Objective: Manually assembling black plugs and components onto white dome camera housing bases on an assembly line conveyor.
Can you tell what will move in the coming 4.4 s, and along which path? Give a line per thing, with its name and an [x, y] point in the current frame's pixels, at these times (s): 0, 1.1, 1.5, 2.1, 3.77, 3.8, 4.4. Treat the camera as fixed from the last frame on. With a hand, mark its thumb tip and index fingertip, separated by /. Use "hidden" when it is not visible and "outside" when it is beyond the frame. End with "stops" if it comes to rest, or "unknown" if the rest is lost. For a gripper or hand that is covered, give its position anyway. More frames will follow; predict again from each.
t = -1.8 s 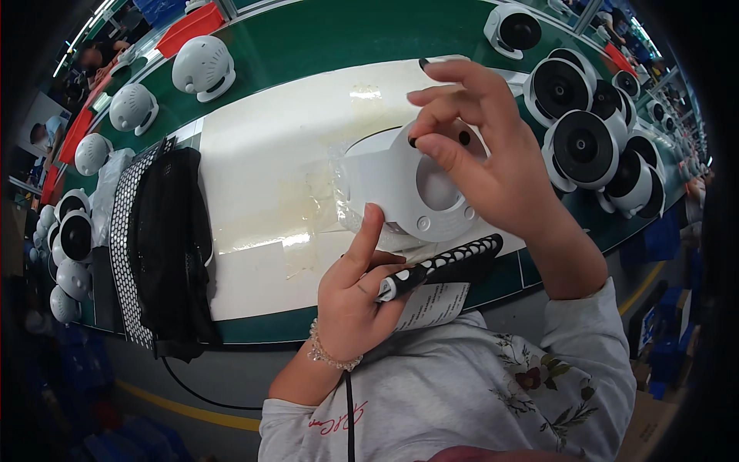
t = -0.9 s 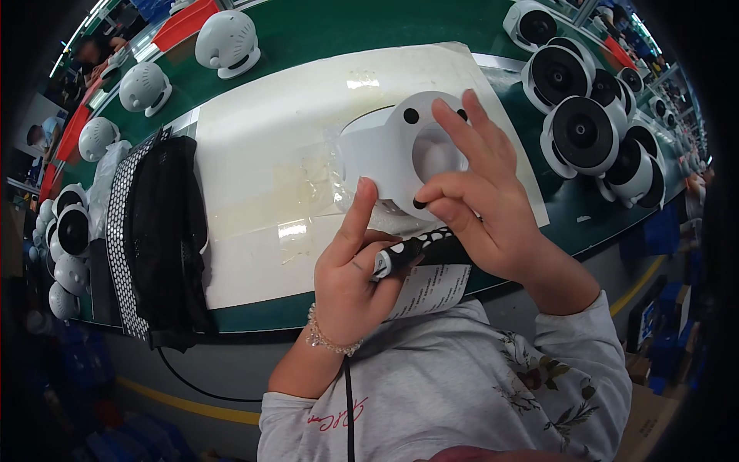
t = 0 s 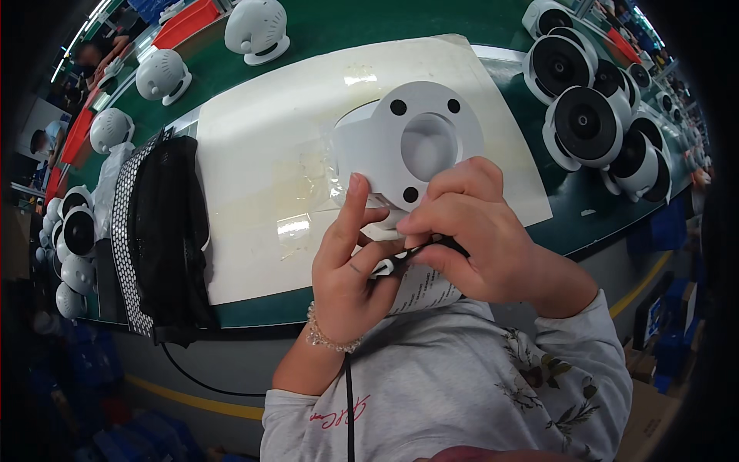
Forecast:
black adhesive pad sheet: [420, 263] [432, 246] [428, 248] [432, 258] [361, 264] [365, 267] [394, 274]
white dome housing: [406, 148] [419, 147] [417, 147] [407, 142] [533, 5] stops
white dome housing: [256, 29] [256, 29] [256, 29] [256, 29] [390, 101] [393, 118] [401, 148]
left hand: [393, 256]/[393, 242] [397, 248]/[391, 234] [393, 249]/[385, 236] [394, 260]/[386, 243] [330, 267]/[325, 253] [331, 267]/[327, 254] [362, 286]/[354, 265]
right hand: [420, 260]/[413, 233] [475, 190]/[479, 181] [476, 193]/[476, 183] [429, 106]/[428, 72] [445, 48]/[430, 45] [442, 68]/[428, 63] [449, 253]/[462, 213]

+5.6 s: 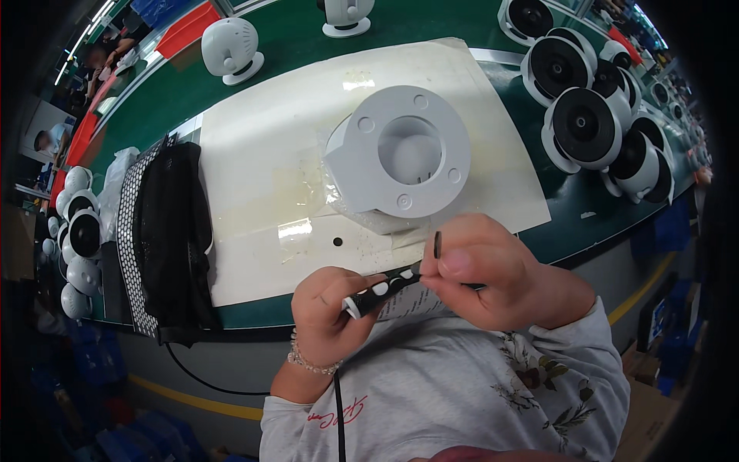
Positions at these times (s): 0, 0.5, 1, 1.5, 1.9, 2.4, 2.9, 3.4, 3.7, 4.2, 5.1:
black adhesive pad sheet: [410, 286] [426, 261] [425, 257] [427, 256] [421, 253] [419, 257] [414, 255] [420, 250] [422, 247] [404, 270] [389, 283]
white dome housing: [396, 156] [397, 159] [399, 161] [398, 164] [401, 159] [398, 161] [397, 157] [401, 159] [402, 159] [304, 34] [350, 1]
round black pad: hidden [422, 69] [412, 35] [378, 133] [376, 128] [376, 128] [376, 128] [376, 128] [376, 128] hidden hidden
round black pad: [438, 244] [428, 14] [437, 12] [352, 59] [420, 178] [412, 206] [408, 205] [408, 205] [408, 205] hidden hidden
left hand: [376, 298]/[371, 280] [378, 268]/[388, 246] [377, 272]/[386, 247] [379, 276]/[388, 245] [384, 264]/[384, 242] [392, 252]/[379, 240] [385, 254]/[380, 237] [386, 251]/[377, 240] [383, 253]/[378, 240] [361, 287]/[360, 264] [355, 295]/[346, 280]
right hand: [433, 273]/[433, 259] [438, 107]/[435, 15] [452, 103]/[432, 21] [395, 129]/[364, 64] [435, 183]/[437, 166] [424, 207]/[430, 198] [425, 251]/[423, 236] [471, 193]/[466, 175] [469, 147]/[462, 99] [315, 52]/[316, 39] [475, 32]/[484, 37]

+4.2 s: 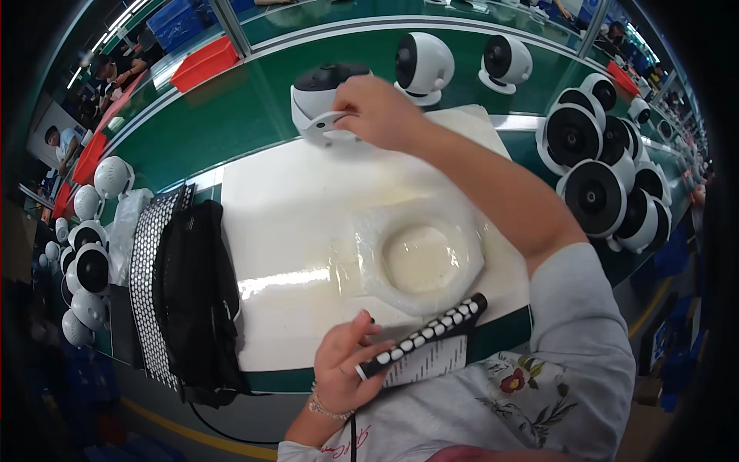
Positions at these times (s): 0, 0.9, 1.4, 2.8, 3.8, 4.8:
black adhesive pad sheet: [424, 344] [408, 353] [405, 348] [412, 335] [429, 352] [434, 354]
white dome housing: [329, 104] [373, 66] [373, 66] [373, 66] [373, 66] hidden
white dome housing: [505, 62] [505, 62] [515, 59] [519, 101] stops
white dome housing: [423, 67] [423, 67] [423, 67] [497, 119] [428, 242] [428, 242]
left hand: [384, 358]/[385, 341] [378, 364]/[371, 353] [386, 359]/[369, 343] [382, 340]/[376, 326] [401, 364]/[396, 348] [401, 363]/[389, 364]
right hand: [340, 124]/[341, 109] [484, 91]/[492, 95] [466, 98]/[486, 82] [468, 168]/[477, 144] [472, 345]/[492, 301] [482, 338]/[495, 331]

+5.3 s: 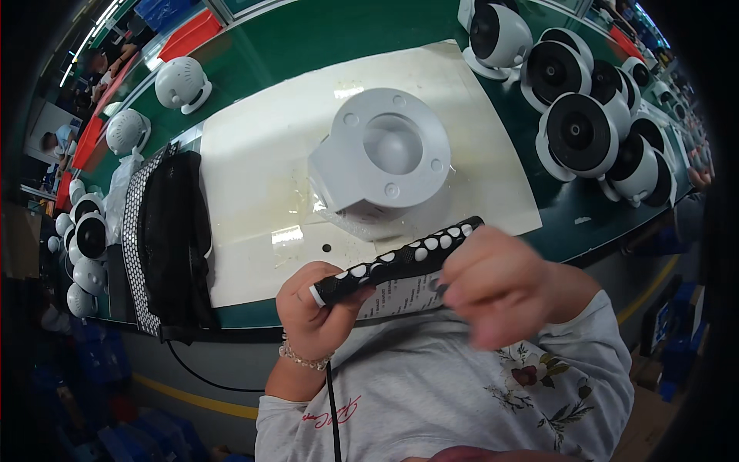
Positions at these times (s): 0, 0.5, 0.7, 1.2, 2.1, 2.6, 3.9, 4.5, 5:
black adhesive pad sheet: [398, 268] [415, 254] [419, 258] [416, 263] [410, 261] [406, 260] [375, 268] [370, 262] [369, 268]
white dome housing: [380, 156] [380, 169] [383, 179] [380, 181] [377, 173] [380, 171] [363, 32] [438, 5] [438, 5]
white dome housing: [181, 84] [181, 84] [181, 84] [181, 84] [181, 84] [181, 84] [181, 84] [308, 15] [289, 59]
round black pad: hidden [397, 88] [394, 95] [369, 151] [361, 143] [361, 143] hidden hidden hidden
round black pad: hidden [396, 29] [404, 41] [364, 88] [403, 218] [398, 213] hidden hidden hidden
left hand: [368, 289]/[351, 284] [376, 263]/[372, 246] [375, 270]/[376, 254] [376, 279]/[378, 254] [386, 266]/[379, 248] [385, 259]/[378, 245] [345, 284]/[333, 258] [343, 282]/[337, 261] [337, 276]/[341, 266]
right hand: [451, 287]/[447, 298] [420, 114]/[398, 31] [430, 127]/[401, 40] [390, 156]/[367, 86] [411, 216]/[413, 210] [423, 249]/[424, 230] [384, 28]/[384, 18] [319, 73]/[317, 51] [358, 27]/[360, 29]

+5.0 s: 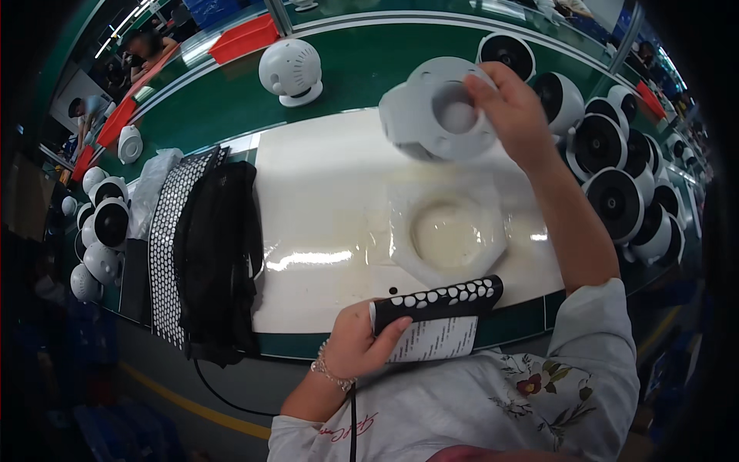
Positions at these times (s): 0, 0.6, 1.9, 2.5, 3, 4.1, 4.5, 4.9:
black adhesive pad sheet: [436, 312] [466, 331] [465, 331] [477, 322] [475, 311] [468, 310] [467, 310] [473, 309]
white dome housing: [439, 110] [469, 231] [469, 231] [469, 231] [464, 230] [465, 226] [466, 226] [470, 230]
round black pad: hidden hidden hidden [513, 209] hidden [504, 185] stops
round black pad: hidden hidden hidden [532, 180] hidden [460, 197] stops
round black pad: hidden hidden [519, 288] [594, 150] [502, 178] [476, 270] stops
left hand: [405, 318]/[408, 308] [426, 332]/[430, 323] [444, 331]/[426, 335] [446, 329]/[438, 318] [447, 317]/[437, 301] [451, 309]/[434, 303] [454, 306]/[437, 293] [453, 311]/[445, 291]
right hand: [464, 82]/[459, 82] [500, 305]/[505, 270] [475, 324]/[500, 315] [528, 227]/[559, 183] [519, 223]/[513, 183] [488, 269]/[494, 261] [482, 272]/[488, 265] [511, 294]/[512, 275]

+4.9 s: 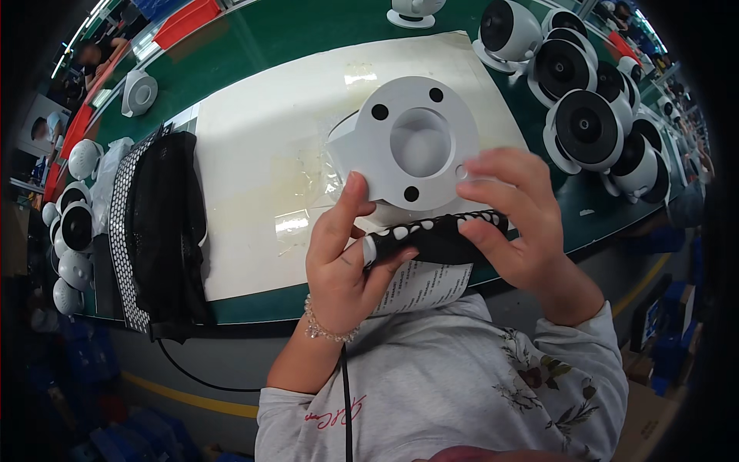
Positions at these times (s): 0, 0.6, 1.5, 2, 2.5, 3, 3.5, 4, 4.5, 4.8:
black adhesive pad sheet: [430, 246] [429, 247] [380, 260] [376, 264] [386, 259] [381, 259] [381, 269] [404, 258] [400, 262] [399, 263]
white dome housing: [403, 148] [405, 146] [357, 37] outside stops
white dome housing: [416, 9] [416, 9] [416, 9] [416, 9] outside outside [403, 135] stops
round black pad: [380, 111] [380, 111] [335, 9] hidden hidden hidden hidden hidden hidden hidden
round black pad: [411, 194] [411, 194] [344, 75] hidden hidden hidden hidden hidden hidden hidden
round black pad: hidden [464, 176] [397, 67] hidden hidden hidden hidden hidden hidden hidden
left hand: [408, 251]/[391, 228] [406, 252]/[383, 237] [359, 278]/[326, 234] [356, 285]/[317, 239] [361, 271]/[340, 251] [351, 267]/[339, 251] [343, 282]/[328, 255] [373, 273]/[357, 266] [367, 275]/[353, 280] [371, 278]/[357, 280]
right hand: [469, 221]/[464, 196] [476, 189]/[481, 176] [361, 19]/[363, 12] [380, 28]/[393, 27] [462, 5]/[464, 5] outside [479, 253]/[490, 154] [465, 240]/[463, 226] [457, 252]/[466, 238] [444, 252]/[455, 242]

